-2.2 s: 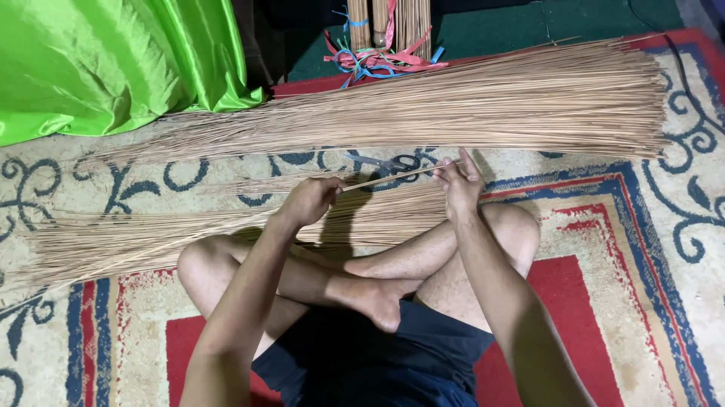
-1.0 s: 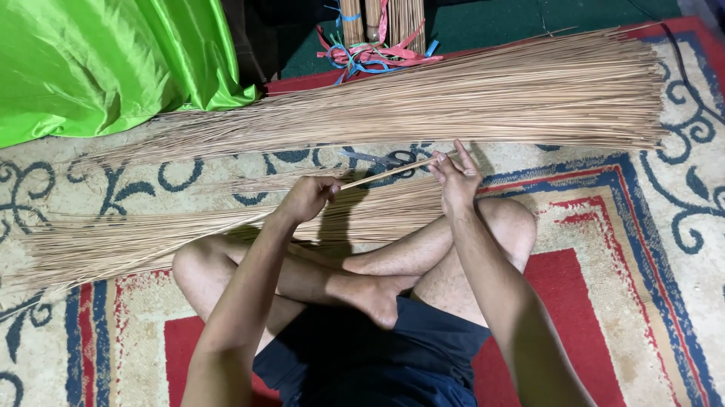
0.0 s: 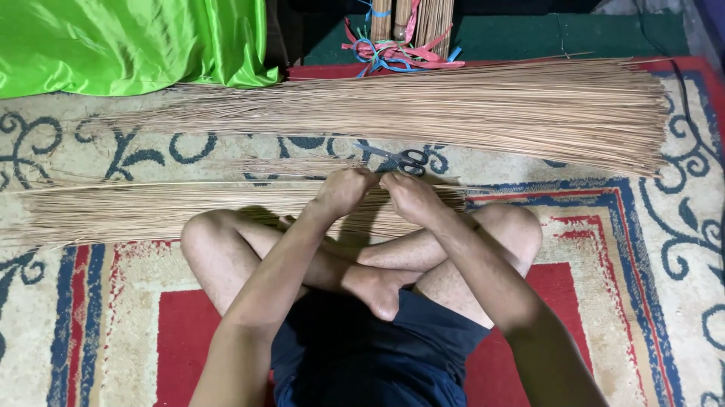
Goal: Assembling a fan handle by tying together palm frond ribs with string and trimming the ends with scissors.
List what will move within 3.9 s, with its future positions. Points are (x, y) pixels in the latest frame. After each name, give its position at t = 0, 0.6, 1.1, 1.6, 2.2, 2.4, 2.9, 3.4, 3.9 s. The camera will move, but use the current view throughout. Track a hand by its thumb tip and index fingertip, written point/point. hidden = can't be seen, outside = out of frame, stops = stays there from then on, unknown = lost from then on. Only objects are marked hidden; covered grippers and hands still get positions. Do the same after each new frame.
single thin palm frond rib: (255, 183) (293, 174) (336, 176) (366, 180) (411, 186) (425, 192) (438, 192) (435, 187) (430, 192)
left hand: (368, 185)/(370, 188) (339, 181)/(340, 183) (339, 181)/(338, 179) (346, 182)/(350, 185) (333, 194)/(335, 193) (342, 195)/(346, 193) (321, 194)/(325, 194) (320, 188)/(307, 184) (297, 174)/(296, 161)
right hand: (393, 190)/(388, 187) (412, 187)/(410, 188) (420, 185)/(418, 185) (391, 191)/(395, 192) (437, 193)/(433, 193) (408, 199)/(403, 198) (378, 194)/(378, 194) (347, 184)/(345, 188) (348, 187)/(342, 195)

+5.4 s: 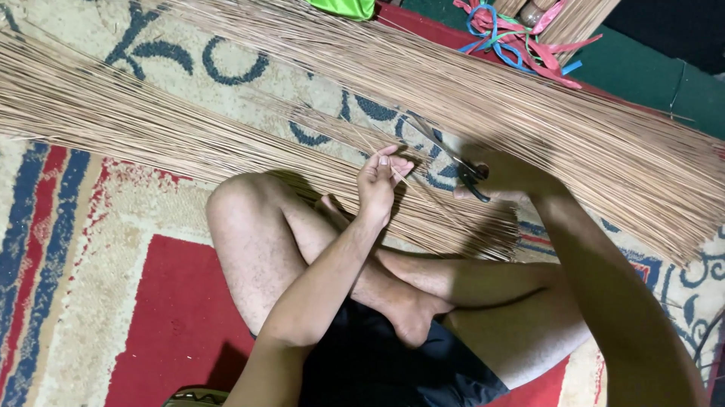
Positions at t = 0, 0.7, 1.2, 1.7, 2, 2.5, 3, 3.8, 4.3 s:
single thin palm frond rib: (498, 226) (478, 246) (478, 247) (474, 246) (474, 245) (481, 242) (488, 250) (505, 228) (524, 241)
black-handled scissors: (455, 159) (437, 137) (437, 136) (434, 134) (431, 135) (419, 122) (459, 153) (479, 171) (479, 171)
left hand: (382, 157)/(394, 145) (398, 159)/(413, 150) (408, 159)/(422, 152) (406, 159)/(420, 151) (404, 159)/(418, 152) (395, 162)/(406, 154) (390, 165)/(403, 156) (291, 97)/(307, 86) (423, 189)/(425, 186)
right hand: (452, 201)/(466, 181) (455, 141)/(473, 150) (443, 155)/(476, 145) (439, 152)/(471, 147) (438, 154)/(462, 144) (433, 151)/(445, 121) (478, 171)/(480, 152) (480, 214)/(471, 220) (452, 206)/(440, 203)

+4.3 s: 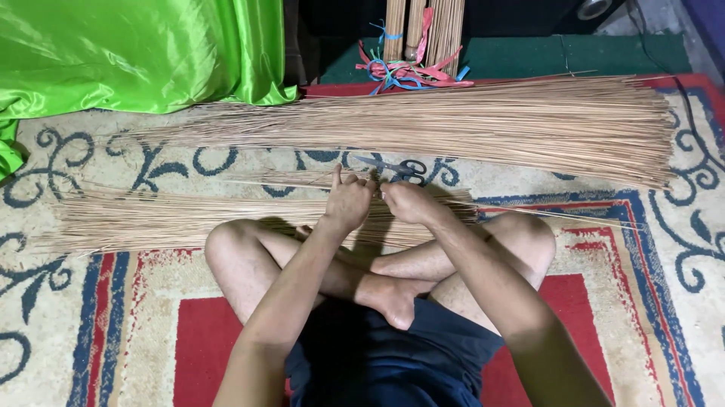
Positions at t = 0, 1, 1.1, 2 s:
single thin palm frond rib: (464, 203) (366, 190) (350, 190) hidden
left hand: (362, 194)/(367, 193) (331, 198)/(338, 192) (307, 198)/(312, 194) (293, 200)/(294, 197)
right hand: (389, 198)/(383, 201) (393, 198)/(390, 196) (401, 193)/(399, 190) (407, 198)/(404, 198)

